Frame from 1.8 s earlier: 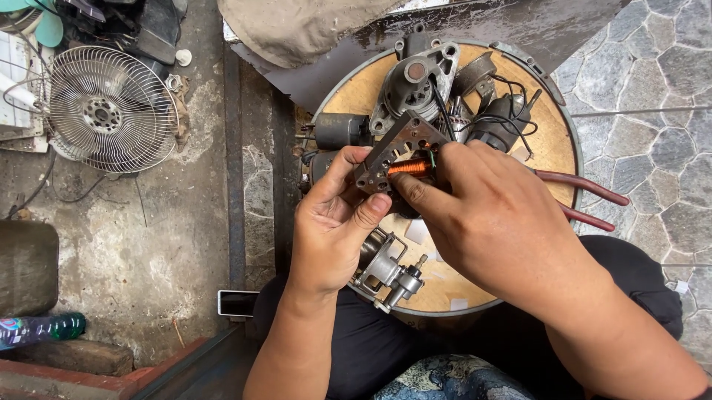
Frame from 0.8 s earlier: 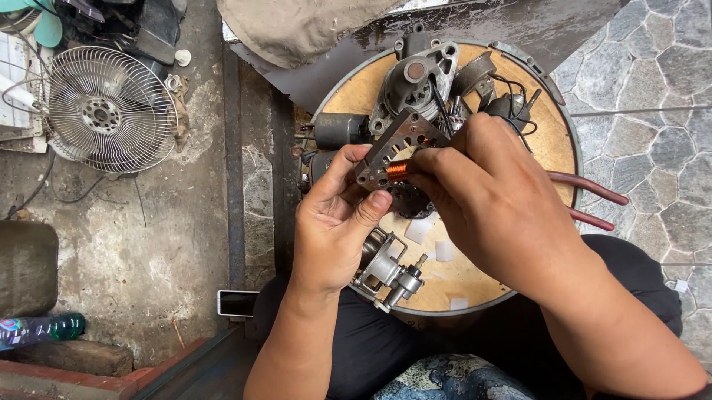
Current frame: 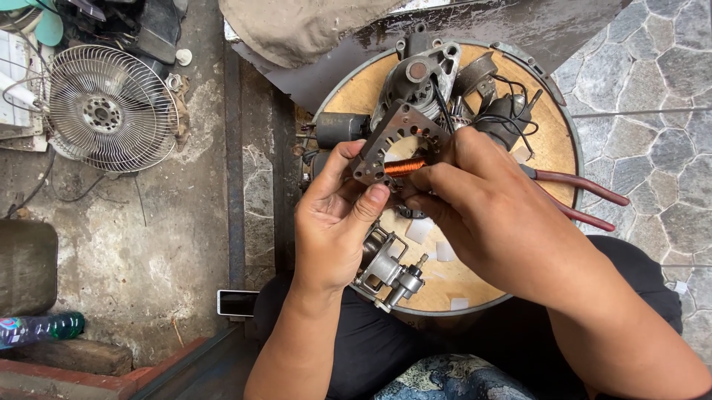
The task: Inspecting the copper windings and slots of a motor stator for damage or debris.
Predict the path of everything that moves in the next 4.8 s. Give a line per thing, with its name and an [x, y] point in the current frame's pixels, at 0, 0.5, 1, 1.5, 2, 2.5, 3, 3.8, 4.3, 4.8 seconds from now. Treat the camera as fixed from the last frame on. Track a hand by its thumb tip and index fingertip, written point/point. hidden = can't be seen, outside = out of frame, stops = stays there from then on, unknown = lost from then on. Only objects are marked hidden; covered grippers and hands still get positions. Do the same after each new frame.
square metal motor stator core: [400, 149] [398, 152] [410, 158] [410, 161] [405, 155] [401, 152] [411, 156] [419, 182] [423, 198] [446, 204]
left hand: [383, 192]/[364, 144] [376, 192]/[355, 148] [387, 203]/[370, 157] [393, 204]/[376, 158] [386, 197]/[369, 149] [385, 194]/[370, 149] [391, 197]/[376, 150] [392, 200]/[385, 155] [390, 203]/[391, 159] [396, 205]/[410, 167]
right hand: [414, 203]/[416, 188] [410, 207]/[407, 199] [408, 163]/[433, 178] [414, 163]/[448, 182] [409, 175]/[424, 165] [401, 193]/[408, 183] [416, 194]/[405, 173] [420, 163]/[436, 151] [413, 172]/[427, 141] [421, 173]/[425, 172]

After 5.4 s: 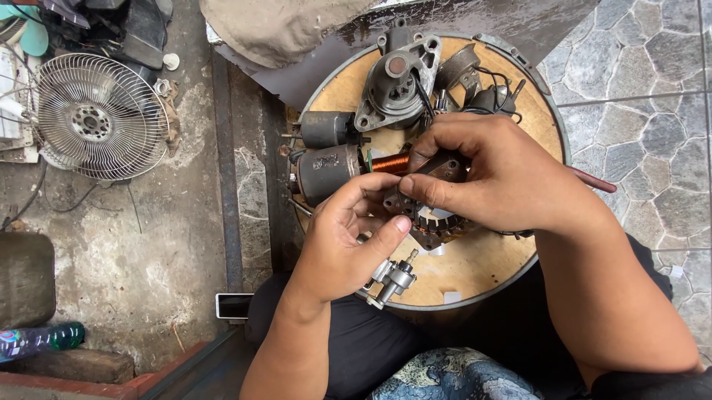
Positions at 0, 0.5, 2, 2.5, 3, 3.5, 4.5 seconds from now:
square metal motor stator core: [435, 200] [430, 201] [394, 176] [401, 175] [395, 177] [391, 173] [399, 171]
left hand: [405, 222]/[401, 181] [406, 222]/[400, 182] [366, 211]/[342, 172] [380, 209]/[365, 171] [377, 212]/[365, 169] [372, 211]/[357, 165] [378, 214]/[367, 167]
right hand: [406, 186]/[415, 179] [401, 196]/[410, 179] [428, 232]/[430, 218] [406, 226]/[401, 200] [403, 202]/[401, 183] [392, 197]/[407, 191] [399, 170]/[418, 184]

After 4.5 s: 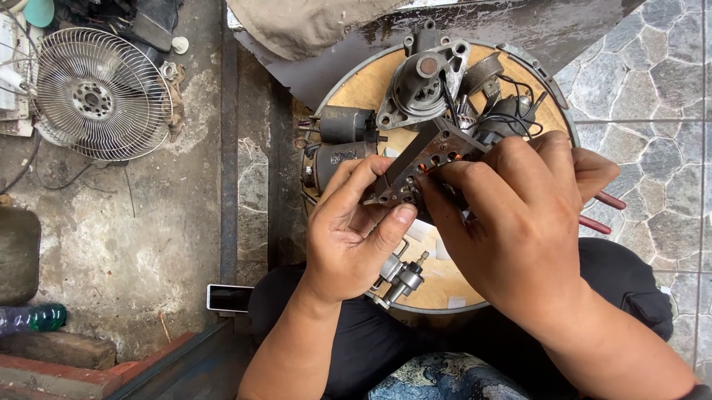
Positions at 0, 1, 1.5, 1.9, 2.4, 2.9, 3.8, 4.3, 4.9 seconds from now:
square metal motor stator core: [429, 169] [429, 162] [425, 156] [425, 155] [441, 184] [430, 190] [454, 201] [451, 202] [426, 169]
left hand: [404, 210]/[396, 162] [402, 199]/[393, 150] [399, 191]/[389, 144] [404, 194]/[390, 148] [411, 201]/[412, 161] [399, 197]/[400, 158] [426, 225]/[426, 178] [426, 223]/[422, 174] [407, 200]/[392, 155]
right hand: [429, 167]/[448, 183] [431, 165]/[453, 177] [436, 206]/[447, 192] [429, 211]/[423, 198] [449, 167]/[457, 155] [434, 169]/[465, 152] [433, 188]/[446, 175] [438, 190]/[444, 140] [441, 185]/[437, 164]

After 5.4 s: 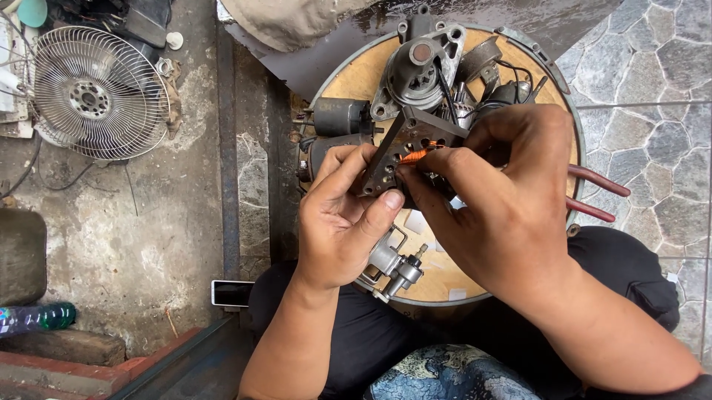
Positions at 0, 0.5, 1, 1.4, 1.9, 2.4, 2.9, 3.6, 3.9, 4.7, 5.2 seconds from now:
square metal motor stator core: [412, 157] [429, 166] [436, 170] [434, 168] [418, 146] [413, 144] [418, 157] [416, 147] [412, 149] [403, 145] [361, 134]
left hand: [392, 196]/[381, 147] [401, 207]/[392, 158] [412, 206]/[405, 157] [410, 204]/[400, 155] [388, 183]/[373, 134] [390, 180]/[372, 134] [403, 194]/[393, 147] [389, 181]/[377, 137] [389, 185]/[375, 141] [389, 179]/[374, 140] [355, 173]/[329, 140]
right hand: [407, 158]/[426, 153] [424, 156]/[487, 102] [458, 169]/[484, 49] [448, 171]/[478, 54] [438, 174]/[487, 62] [428, 194]/[428, 174] [423, 177]/[421, 168] [438, 199]/[433, 189] [434, 181]/[432, 172] [437, 173]/[443, 164] [431, 168]/[443, 159]

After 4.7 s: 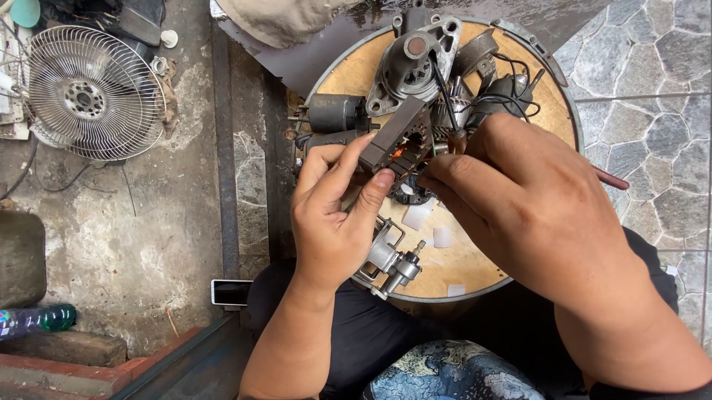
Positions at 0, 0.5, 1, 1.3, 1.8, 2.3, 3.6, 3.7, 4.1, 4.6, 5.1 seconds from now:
square metal motor stator core: [398, 141] [356, 130] [405, 166] [407, 167] [386, 133] [403, 153] [430, 188] [430, 189] [406, 159] [339, 134] [395, 147]
left hand: [385, 176]/[369, 136] [350, 170]/[323, 137] [375, 177]/[371, 141] [376, 174]/[372, 138] [364, 167]/[345, 127] [383, 179]/[373, 142] [410, 205]/[407, 158] [410, 205]/[408, 160] [386, 186]/[377, 149] [327, 169]/[297, 136] [380, 184]/[359, 145]
right hand: [433, 168]/[438, 160] [426, 164]/[438, 154] [413, 151]/[446, 137] [412, 171]/[452, 155] [408, 194]/[414, 171] [426, 142]/[469, 133] [416, 152]/[442, 141] [417, 152]/[441, 142] [451, 177]/[450, 149] [454, 181]/[456, 170] [421, 195]/[423, 158]

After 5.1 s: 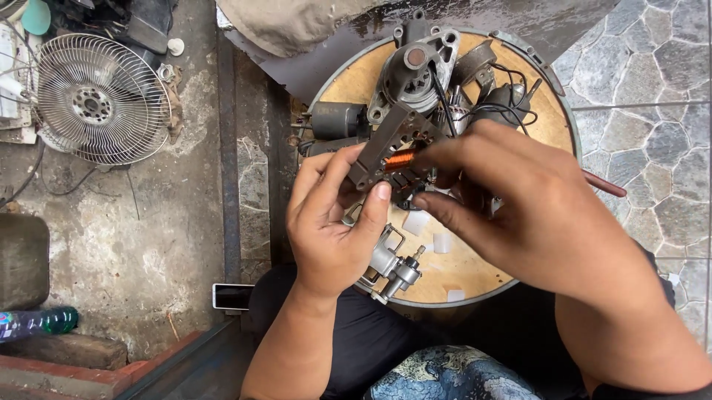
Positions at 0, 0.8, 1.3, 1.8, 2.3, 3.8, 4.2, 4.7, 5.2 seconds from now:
square metal motor stator core: [396, 152] [409, 160] [427, 166] [406, 147] [413, 145] [424, 205] [439, 201] [443, 203] [413, 167]
left hand: [381, 188]/[361, 150] [389, 199]/[378, 153] [401, 205]/[391, 155] [380, 183]/[366, 135] [391, 183]/[374, 138] [388, 195]/[398, 159] [405, 208]/[414, 163] [422, 221]/[419, 161] [405, 199]/[394, 158]
right hand: [421, 198]/[424, 163] [407, 162]/[441, 164] [435, 159]/[478, 60] [431, 188]/[459, 145] [413, 207]/[402, 196] [414, 147]/[464, 144] [425, 141]/[482, 145] [414, 157]/[466, 153] [443, 173]/[464, 150]

